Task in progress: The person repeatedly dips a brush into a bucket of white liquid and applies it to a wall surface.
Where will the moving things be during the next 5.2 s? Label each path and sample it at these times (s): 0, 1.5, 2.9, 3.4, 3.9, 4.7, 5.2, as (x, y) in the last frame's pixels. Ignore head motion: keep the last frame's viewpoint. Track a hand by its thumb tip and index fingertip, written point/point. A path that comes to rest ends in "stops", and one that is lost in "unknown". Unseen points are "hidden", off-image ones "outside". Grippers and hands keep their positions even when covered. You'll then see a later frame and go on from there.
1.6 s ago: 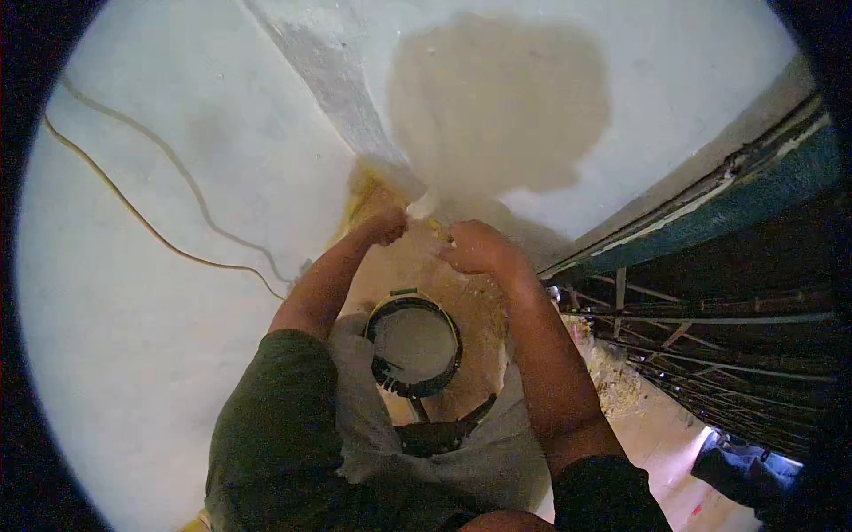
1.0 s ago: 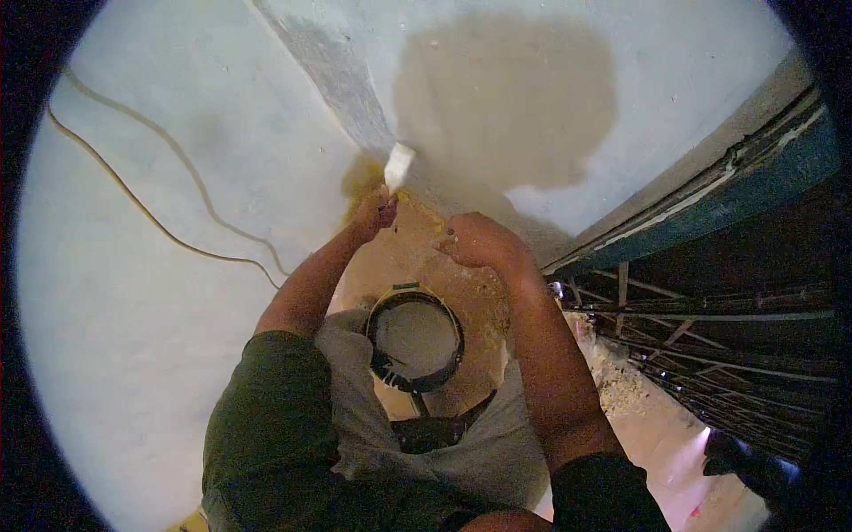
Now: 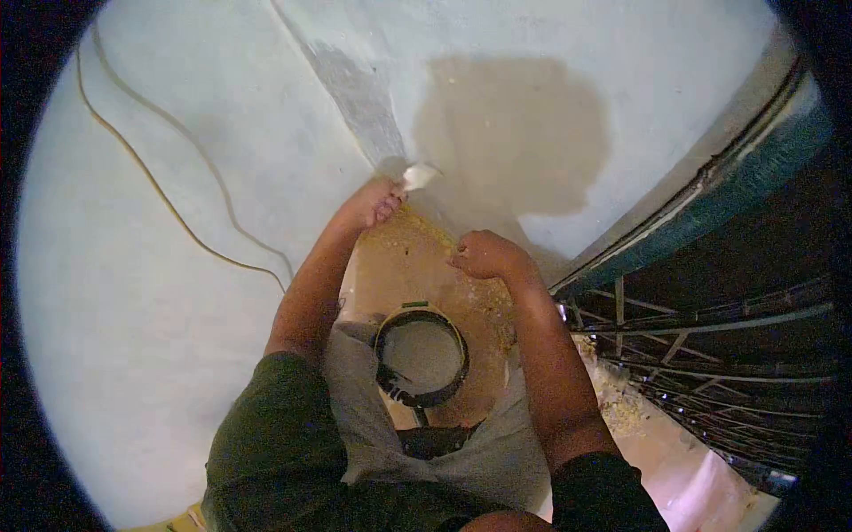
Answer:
paintbrush with red handle: (409, 182) (383, 149) (451, 226) (399, 167) (457, 238) (478, 234) (471, 264)
left hand: (404, 183)/(403, 197) (337, 248)/(348, 243) (354, 239)/(370, 242) (349, 244)/(362, 243) (346, 244)/(358, 244) (354, 250)/(364, 249) (365, 249)/(374, 249)
right hand: (448, 264)/(464, 257) (380, 149)/(374, 162) (438, 233)/(442, 236) (390, 184)/(387, 197) (447, 244)/(449, 247) (461, 242)/(464, 246) (472, 263)/(466, 268)

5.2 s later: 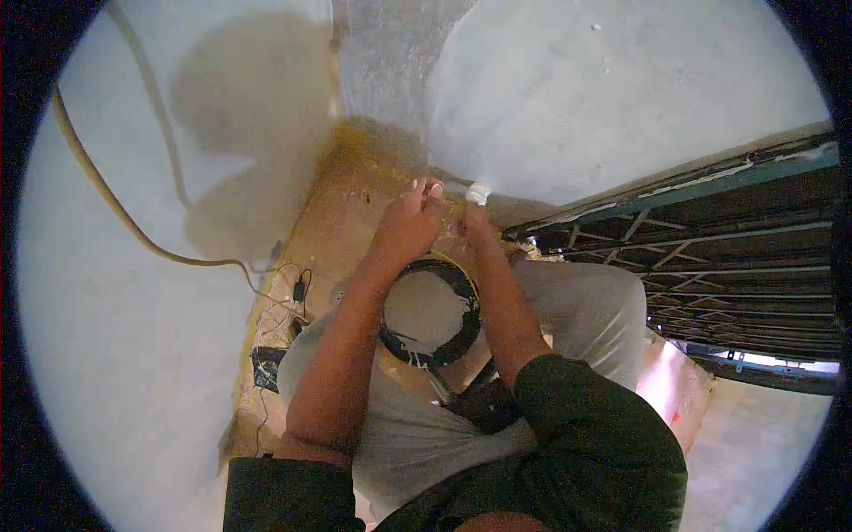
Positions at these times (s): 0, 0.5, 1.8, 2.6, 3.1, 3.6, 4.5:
paintbrush with red handle: (475, 199) (568, 186) (520, 219) (495, 217) (460, 197) (465, 180) (436, 312)
left hand: (438, 189)/(430, 190) (469, 212)/(464, 207) (493, 223)/(489, 217) (462, 257)/(457, 240) (448, 261)/(433, 247) (437, 264)/(422, 252) (396, 267)/(378, 262)
right hand: (476, 199)/(470, 204) (552, 195)/(537, 195) (511, 222)/(508, 226) (490, 223)/(488, 235) (451, 192)/(444, 202) (441, 186)/(448, 194) (450, 322)/(455, 319)

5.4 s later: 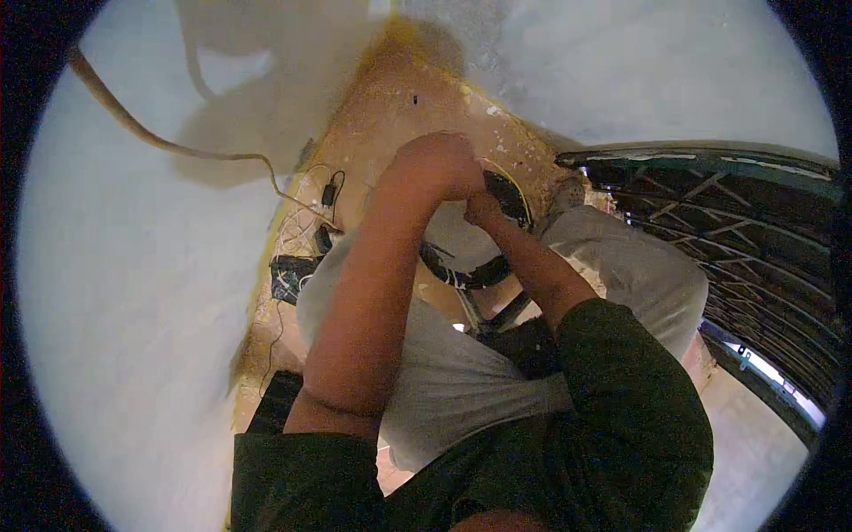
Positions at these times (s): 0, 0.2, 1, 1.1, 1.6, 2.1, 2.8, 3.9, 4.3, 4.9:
paintbrush with red handle: (473, 202) (470, 197) (506, 213) (506, 213) (498, 203) (500, 204) (522, 225) (515, 183) (575, 40) outside
left hand: (482, 169)/(452, 159) (474, 168)/(456, 161) (493, 185)/(481, 177) (497, 186)/(484, 176) (494, 185)/(482, 176) (484, 189)/(474, 179) (497, 202)/(492, 181) (462, 198)/(449, 189) (483, 138)/(467, 134) (522, 20)/(524, 11)
right hand: (471, 213)/(471, 201) (483, 216)/(474, 200) (516, 212)/(518, 208) (517, 213)/(520, 210) (508, 202)/(509, 199) (512, 199)/(514, 197) (533, 232)/(536, 224) (521, 204)/(514, 208) (569, 58)/(551, 62) outside

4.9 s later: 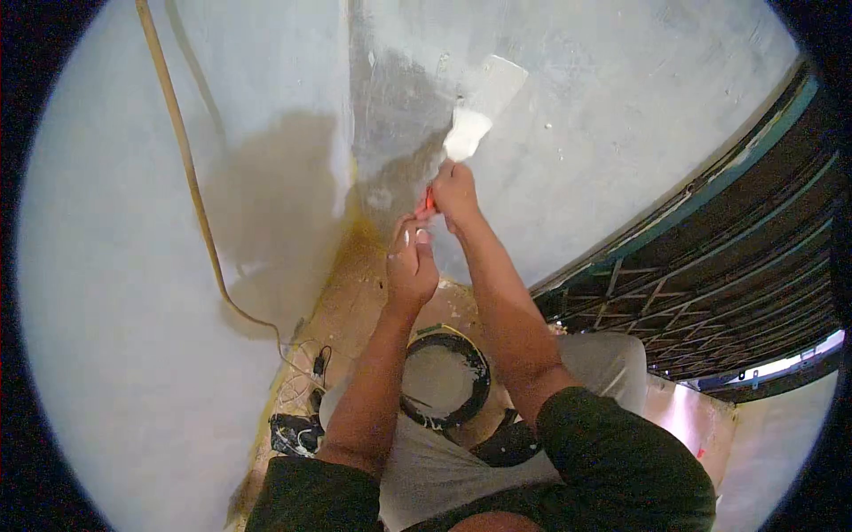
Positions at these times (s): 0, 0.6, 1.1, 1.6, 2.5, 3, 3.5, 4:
paintbrush with red handle: (455, 153) (510, 53) (510, 102) (448, 147) (436, 169) (455, 188) (433, 187) (430, 166)
left hand: (422, 233)/(425, 223) (433, 238)/(434, 220) (436, 243)/(436, 222) (418, 239)/(420, 219) (405, 230)/(406, 215) (395, 234)/(391, 222) stops
right hand: (442, 162)/(436, 175) (475, 64)/(463, 84) (511, 108)/(508, 117) (429, 166)/(426, 174) (419, 186)/(417, 195) (449, 204)/(449, 216) (430, 197)/(434, 209) (420, 169)/(407, 188)

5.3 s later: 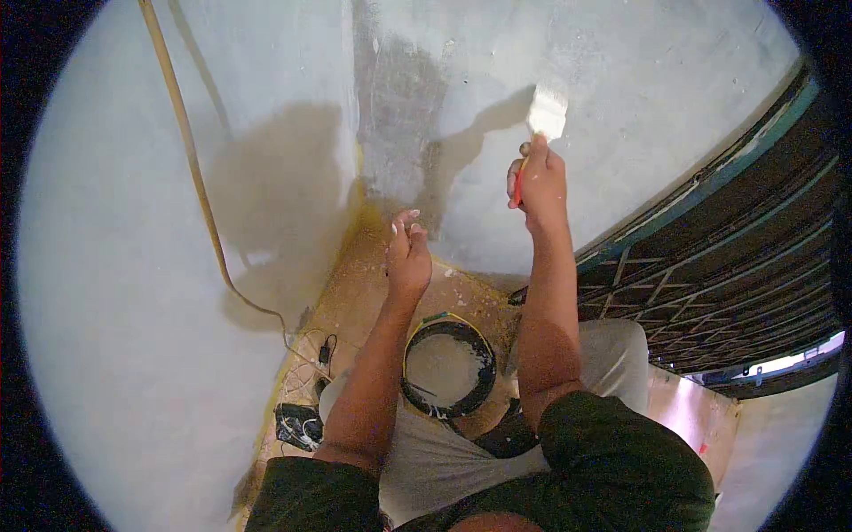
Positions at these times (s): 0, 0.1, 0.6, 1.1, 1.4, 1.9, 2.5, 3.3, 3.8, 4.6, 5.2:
paintbrush with red handle: (542, 133) (526, 153) (513, 188) (488, 223) (489, 220) (466, 193) (494, 187) (482, 235) (492, 201) (567, 102) (429, 119)
left hand: (417, 224)/(415, 213) (419, 224)/(417, 215) (422, 231)/(420, 217) (429, 232)/(427, 220) (430, 228)/(427, 218) (417, 232)/(415, 219) (410, 240)/(407, 226) (418, 246)/(410, 236) (425, 249)/(417, 242) (444, 244)/(444, 230) (386, 225)/(388, 218)
right hand: (536, 136)/(515, 157) (517, 157)/(500, 177) (511, 183)/(504, 199) (476, 231)/(475, 235) (482, 223)/(479, 234) (456, 200)/(458, 199) (487, 189)/(475, 206) (477, 238)/(478, 250) (483, 209)/(479, 208) (561, 110)/(534, 130) (411, 130)/(416, 136)

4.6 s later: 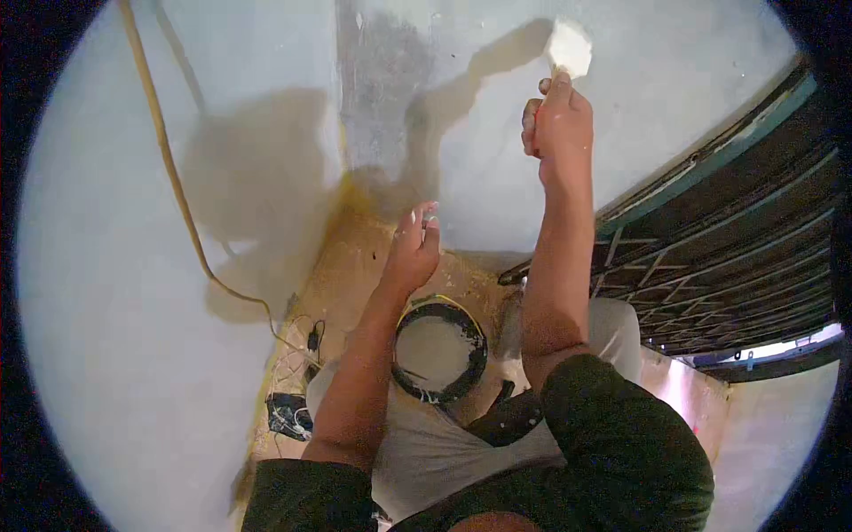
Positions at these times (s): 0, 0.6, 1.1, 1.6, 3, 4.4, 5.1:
paintbrush with red handle: (563, 73) (415, 94) (420, 65) (419, 109) (435, 98) (400, 157) (468, 315)
left hand: (432, 223)/(432, 209) (370, 204)/(373, 197) (367, 217)/(364, 202) (365, 211)/(360, 200) (370, 213)/(366, 200) (372, 210)/(368, 199) (417, 265)/(413, 254)
right hand: (556, 82)/(528, 102) (396, 105)/(401, 112) (412, 56)/(416, 57) (400, 128)/(400, 134) (426, 93)/(426, 95) (381, 173)/(386, 178) (484, 317)/(483, 323)

